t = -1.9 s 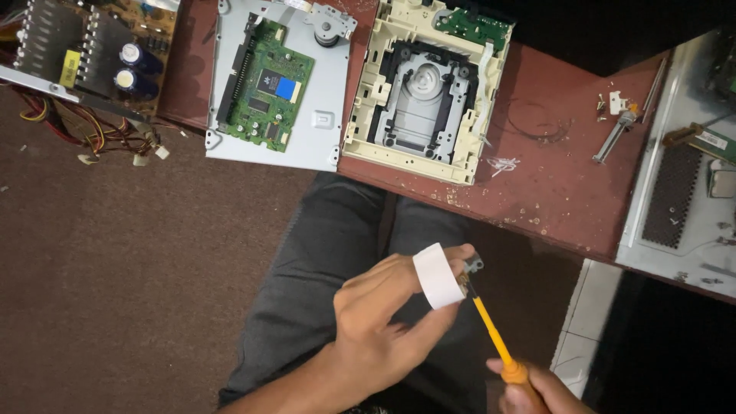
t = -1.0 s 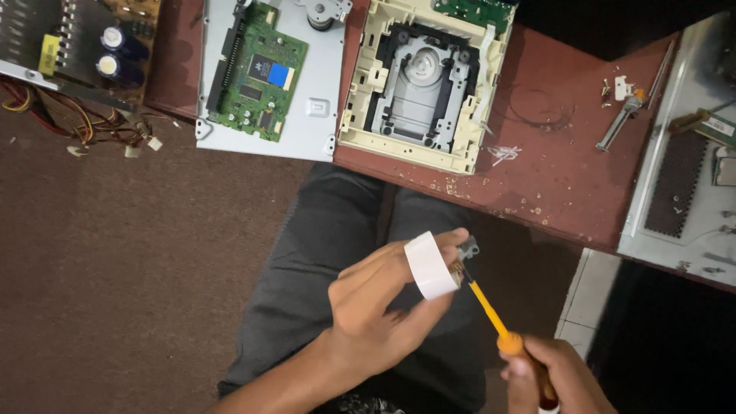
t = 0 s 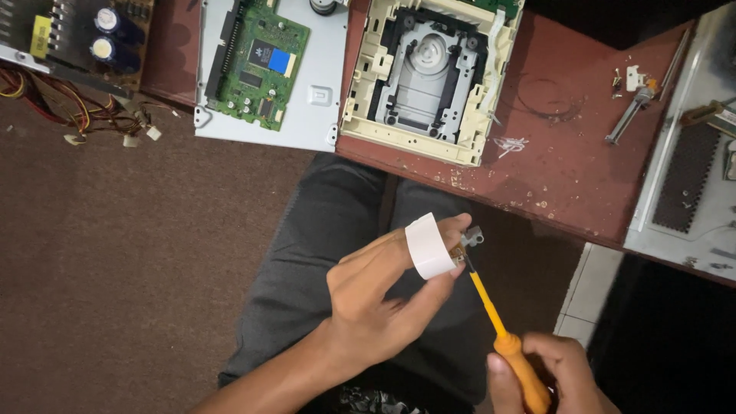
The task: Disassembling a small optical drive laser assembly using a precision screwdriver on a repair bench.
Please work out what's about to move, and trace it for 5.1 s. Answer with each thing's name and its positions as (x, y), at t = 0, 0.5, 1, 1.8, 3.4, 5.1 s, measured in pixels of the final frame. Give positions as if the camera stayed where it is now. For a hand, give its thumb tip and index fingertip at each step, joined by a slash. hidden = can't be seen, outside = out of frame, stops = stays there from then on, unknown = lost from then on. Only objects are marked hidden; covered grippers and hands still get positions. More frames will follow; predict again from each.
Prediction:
yellow precision screwdriver: (504, 338) (510, 348) (489, 359) (490, 359) (584, 402) (492, 379)
laser pickup assembly with white ribbon cable: (459, 247) (459, 256) (461, 288) (459, 289) (487, 330) (469, 315)
left hand: (460, 262)/(455, 235) (457, 270)/(452, 249) (461, 307)/(437, 288) (460, 308)/(446, 283) (489, 362)/(498, 295) (479, 333)/(461, 310)
right hand: (496, 345)/(509, 348) (503, 373)/(500, 369) (482, 377)/(502, 355) (482, 386)/(470, 362) outside/(544, 396) (486, 391)/(472, 379)

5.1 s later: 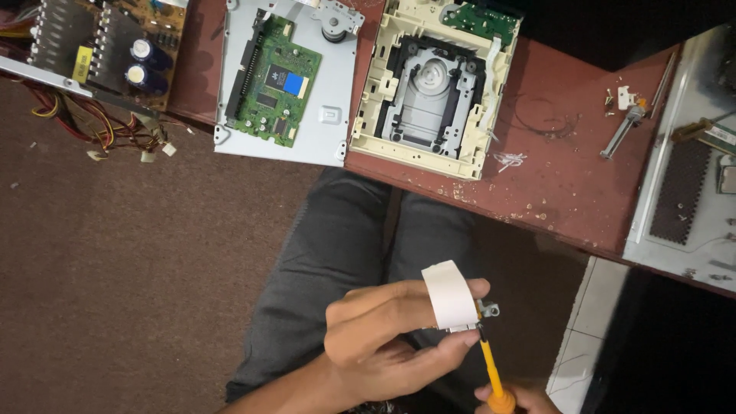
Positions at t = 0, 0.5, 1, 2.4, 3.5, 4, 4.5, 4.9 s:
yellow precision screwdriver: (498, 391) (506, 390) (496, 376) (486, 372) (481, 373) (479, 381) (476, 390) (473, 398)
laser pickup assembly with white ribbon cable: (471, 313) (468, 305) (460, 298) (457, 294) (459, 293) (459, 304) (475, 317) (484, 320)
left hand: (481, 330)/(464, 308) (467, 324)/(463, 309) (458, 316)/(448, 313) (461, 306)/(452, 300) (464, 303)/(451, 301) (466, 310)/(451, 308) (474, 338)/(462, 330) (473, 327)/(469, 308)
right hand: (493, 403)/(479, 391) (521, 401)/(512, 383) (495, 392)/(482, 374) (470, 394)/(490, 372) (469, 388)/(455, 392) unknown

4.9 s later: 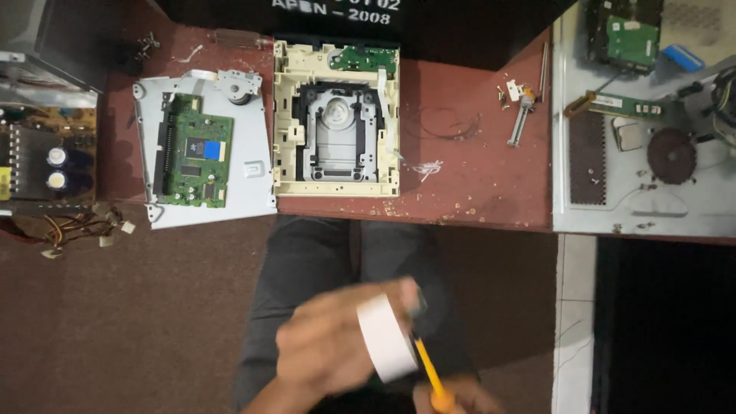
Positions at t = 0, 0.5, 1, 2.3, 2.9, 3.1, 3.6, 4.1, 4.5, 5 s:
yellow precision screwdriver: (439, 393) (503, 129) (479, 120) (563, 362) (494, 335) (488, 333) (489, 333) (484, 334) stops
laser pickup assembly with white ribbon cable: (404, 321) (370, 253) (359, 258) (395, 287) (368, 280) (364, 280) (355, 284) (354, 284) (352, 286) (353, 260)
left hand: (394, 330)/(390, 313) (384, 261)/(355, 253) (385, 259)/(369, 243) (443, 294)/(410, 276) (413, 284)/(386, 272) (411, 282)/(381, 272) (407, 280)/(370, 275) (404, 282)/(367, 276) (403, 284)/(368, 278) (381, 253)/(368, 251)
right hand: (442, 401)/outside (467, 151)/(487, 148) (462, 144)/(476, 134) (503, 337)/(536, 374) (478, 337)/(477, 335) (473, 335)/(470, 333) (468, 339)/(467, 332) (464, 339)/(460, 343) (464, 342)/(465, 344) (467, 344)/(461, 351)

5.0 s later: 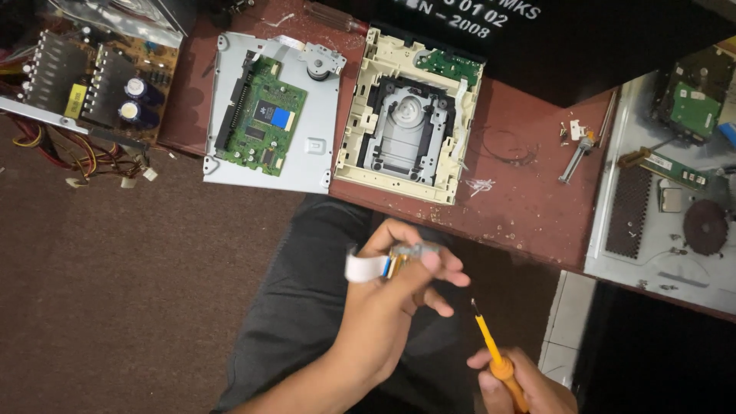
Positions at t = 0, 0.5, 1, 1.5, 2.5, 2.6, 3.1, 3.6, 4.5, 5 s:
yellow precision screwdriver: (499, 363) (503, 371) (491, 365) (469, 360) (461, 364) (460, 361) (459, 361) (458, 362) (458, 363) (456, 371)
laser pickup assembly with white ribbon cable: (405, 260) (423, 266) (407, 265) (391, 271) (411, 292) stops
left hand: (436, 259)/(420, 253) (430, 276)/(431, 249) (405, 274)/(392, 246) (399, 283)/(374, 269) (424, 307)/(422, 270) (423, 304)/(423, 270) (421, 302)/(423, 272) (422, 304)/(424, 272) (423, 303)/(426, 277) (423, 306)/(423, 283)
right hand: (482, 365)/(471, 371) (486, 377)/(476, 376) (476, 379)/(467, 372) (456, 372)/(447, 371) (449, 376)/(435, 373) (448, 374)/(434, 371) (445, 372)/(431, 370) (444, 372)/(432, 369) (443, 373)/(429, 373) (446, 381)/(423, 382)

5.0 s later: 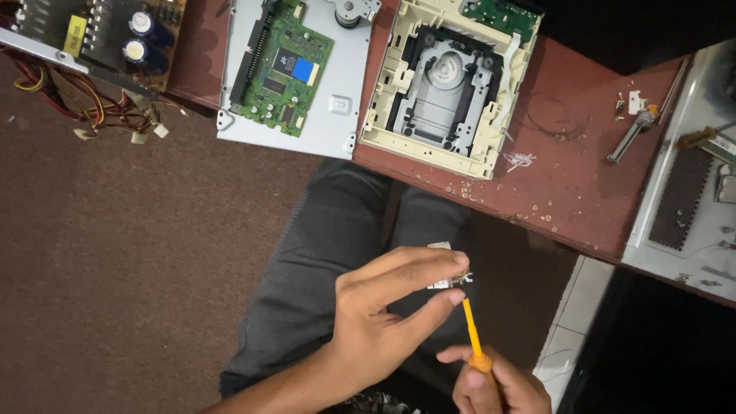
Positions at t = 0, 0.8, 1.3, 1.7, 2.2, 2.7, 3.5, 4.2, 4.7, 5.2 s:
yellow precision screwdriver: (478, 356) (477, 355) (476, 354) (476, 352) (473, 345) (474, 340) (471, 325) (474, 333) stops
laser pickup assembly with white ribbon cable: (449, 277) (447, 274) (446, 274) (447, 272) (444, 263) (436, 256) (429, 254) (436, 267) stops
left hand: (460, 292)/(464, 268) (456, 287)/(460, 260) (457, 288)/(460, 260) (454, 284)/(460, 261) (448, 276)/(456, 261) (437, 269)/(448, 260) (433, 262)/(442, 251) (445, 272)/(448, 257) stops
right hand: (469, 367)/(441, 364) (467, 366)/(439, 361) (467, 366)/(438, 361) (465, 361)/(437, 358) (462, 353)/(465, 364) (477, 352)/(478, 360) (464, 340)/(474, 343) (464, 353)/(483, 350) (472, 351)/(483, 357) (482, 352)/(455, 347)

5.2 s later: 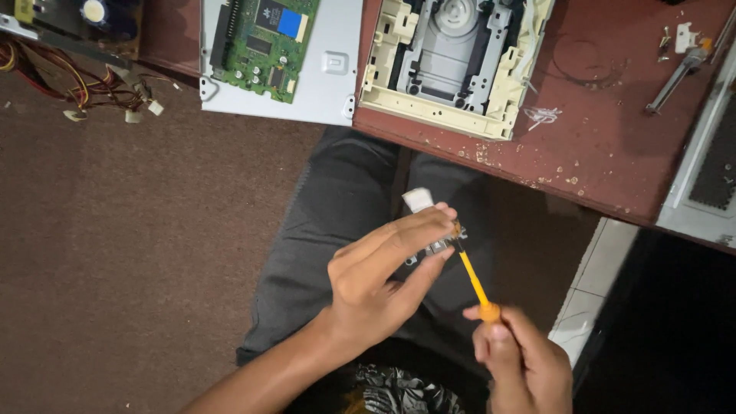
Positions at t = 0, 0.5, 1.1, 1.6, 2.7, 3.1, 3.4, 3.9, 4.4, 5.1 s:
yellow precision screwdriver: (488, 309) (495, 320) (499, 325) (482, 325) (618, 329) (646, 342) (665, 365) (658, 387) (659, 384) (546, 236)
laser pickup assembly with white ribbon cable: (440, 241) (445, 253) (453, 259) (450, 254) (447, 270) (473, 312) (489, 329) (513, 335) (500, 325) (448, 268)
left hand: (451, 249)/(452, 231) (459, 257)/(461, 240) (462, 268)/(464, 248) (459, 260)/(464, 245) (466, 284)/(461, 247) (496, 330)/(493, 298) (503, 335)/(510, 325) (491, 339)/(513, 330) (480, 348)/(513, 323) (446, 288)/(447, 249)
right hand: (495, 326)/(466, 321) (495, 334)/(474, 324) (491, 337)/(483, 341) (483, 339)/(473, 344) (583, 357)/(571, 350) (538, 345)/(588, 348) (535, 355)/(598, 357) (510, 373)/(587, 365) (503, 366)/(588, 361) (479, 262)/(505, 250)

